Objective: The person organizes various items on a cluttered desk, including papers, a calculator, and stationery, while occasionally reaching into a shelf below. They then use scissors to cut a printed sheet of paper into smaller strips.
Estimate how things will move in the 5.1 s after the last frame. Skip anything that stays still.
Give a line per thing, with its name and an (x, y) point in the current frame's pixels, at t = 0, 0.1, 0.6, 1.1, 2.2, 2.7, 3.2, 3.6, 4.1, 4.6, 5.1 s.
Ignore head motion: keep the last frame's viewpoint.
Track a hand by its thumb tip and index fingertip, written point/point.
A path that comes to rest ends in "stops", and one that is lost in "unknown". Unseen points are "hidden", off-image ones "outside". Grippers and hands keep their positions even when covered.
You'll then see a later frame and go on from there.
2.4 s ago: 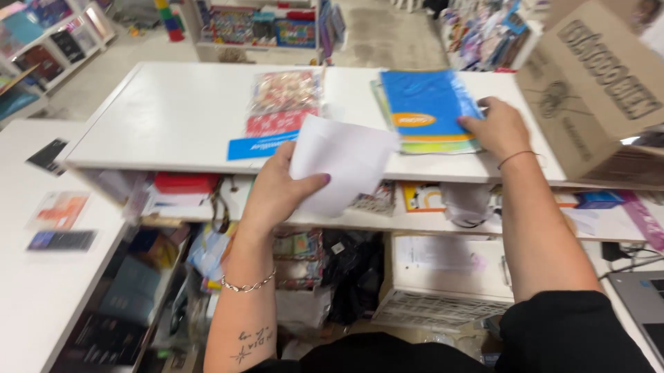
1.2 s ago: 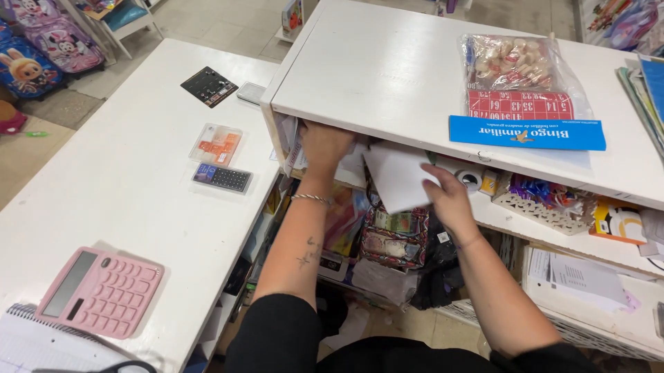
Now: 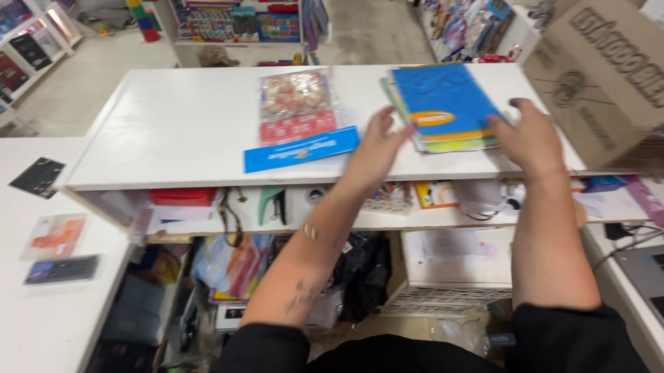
stack of notebooks with blue Gloria cover: (442, 106) (442, 104) (429, 92) (473, 75) (241, 308) (215, 207) (277, 230) (251, 222) (224, 197) (185, 204) (185, 204)
flat red box: (183, 196) (183, 196) (183, 196) (183, 196) (183, 196) (183, 196) (209, 191) (204, 188) (198, 184) (160, 194) (170, 195)
left hand: (412, 126)/(390, 111) (424, 94)/(390, 96) (398, 104)/(385, 104) (447, 88)/(423, 69) (222, 267)/(227, 262) (140, 225)/(140, 210) (216, 200)/(181, 180) (193, 184)/(156, 174) (201, 189)/(165, 179) (222, 200)/(199, 187) (386, 241)/(387, 237)
right hand: (486, 120)/(504, 104) (476, 118)/(494, 101) (467, 108)/(498, 69) (475, 125)/(498, 94) (255, 301)/(251, 277) (231, 210)/(245, 194) (291, 239)/(304, 222) (260, 228)/(274, 210) (200, 211)/(214, 191) (232, 247)/(228, 236) (487, 159)/(492, 141)

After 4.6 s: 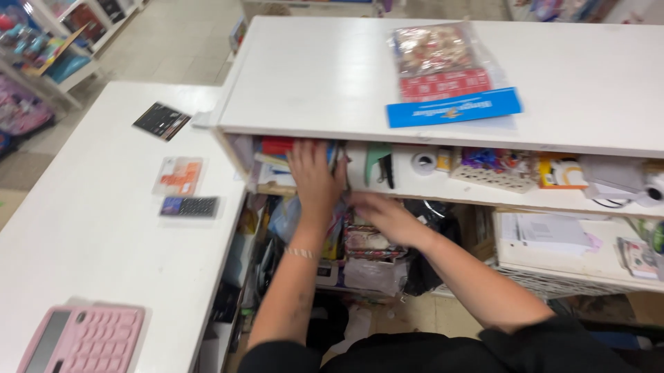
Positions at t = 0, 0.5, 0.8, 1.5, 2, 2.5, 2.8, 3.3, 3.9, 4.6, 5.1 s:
small pale clip: outside outside (663, 139) (528, 174) (520, 177) hidden hidden hidden hidden hidden hidden
thin wooden stick: hidden hidden hidden hidden hidden hidden hidden (520, 71) (534, 58) (578, 65) (613, 75)
white handwritten paper slip: hidden hidden hidden hidden hidden hidden hidden (530, 105) (587, 120) outside outside
left hand: (344, 158)/(325, 143) (533, 217)/(531, 213) (545, 236)/(533, 232) (469, 239)/(466, 228) (463, 216)/(459, 196) (458, 205)/(441, 182) (466, 166)/(471, 159) (443, 129)/(442, 115) (608, 112)/(583, 97) (577, 122)/(557, 118) (610, 162)/(615, 144)
right hand: (358, 205)/(348, 194) outside outside (525, 177)/(532, 169) (522, 183)/(529, 176) (513, 186)/(516, 179) (522, 185)/(528, 176) (525, 164)/(534, 138) (602, 168)/(612, 147) (663, 171)/outside (663, 198)/outside

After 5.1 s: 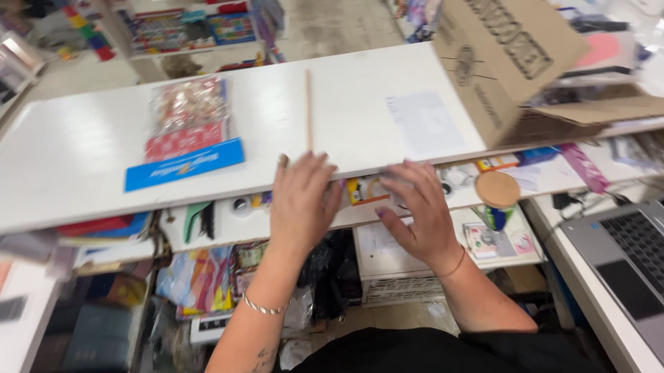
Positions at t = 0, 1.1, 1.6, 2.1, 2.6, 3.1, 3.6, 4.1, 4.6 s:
left hand: (341, 184)/(335, 169) outside outside outside outside outside outside outside outside
right hand: (374, 212)/(379, 180) outside outside outside outside outside outside outside outside

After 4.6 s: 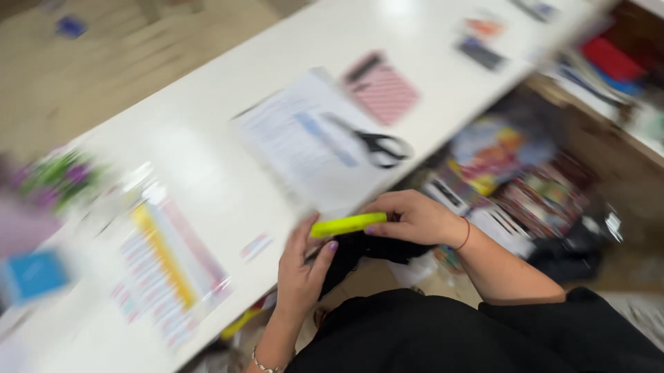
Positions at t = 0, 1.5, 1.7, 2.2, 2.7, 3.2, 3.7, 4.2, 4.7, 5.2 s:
small Serene sticker: (126, 301) (126, 301) (126, 301) (126, 301) (126, 301) (126, 301) (126, 301) (127, 298) (136, 291) (134, 296)
yellow highlighter: (349, 224) outside outside hidden hidden hidden hidden hidden hidden hidden
thin dark rubber band: (96, 219) (96, 219) (96, 219) (96, 219) (96, 219) (96, 219) (96, 219) (96, 219) (96, 219) (109, 237)
left hand: (335, 243)/(319, 216) outside outside outside outside (465, 202)/(469, 193) (251, 315)/(246, 302) (143, 309)/(124, 293) (133, 312)/(120, 284) (115, 321)/(112, 305)
right hand: (368, 228)/(359, 214) outside outside outside outside (509, 183)/(499, 185) (286, 296)/(277, 296) (217, 330)/(197, 315) (154, 253)/(148, 247) (114, 237)/(124, 233)

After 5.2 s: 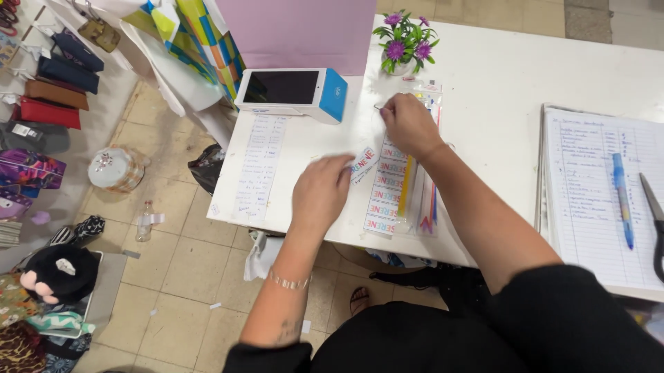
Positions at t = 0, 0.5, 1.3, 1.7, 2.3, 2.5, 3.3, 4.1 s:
thin dark rubber band: (381, 108) (459, 159) (622, 312) (606, 317) outside outside outside hidden
left hand: (351, 171)/(355, 158) (378, 110)/(376, 111) (355, 100)/(358, 97) (366, 113)/(369, 110) outside outside outside outside
right hand: (384, 111)/(388, 114) (469, 157)/(472, 158) (627, 310)/(613, 305) (617, 331)/(607, 323) outside outside outside outside

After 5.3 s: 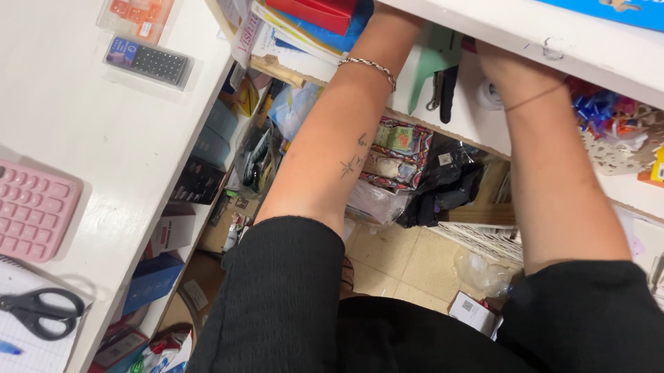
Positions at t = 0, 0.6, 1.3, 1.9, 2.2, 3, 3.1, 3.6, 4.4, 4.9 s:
left hand: (417, 11)/(417, 12) (357, 45)/(378, 49) outside outside outside outside outside outside outside outside
right hand: (472, 50)/(481, 27) (434, 52)/(444, 39) outside outside outside outside outside outside outside outside

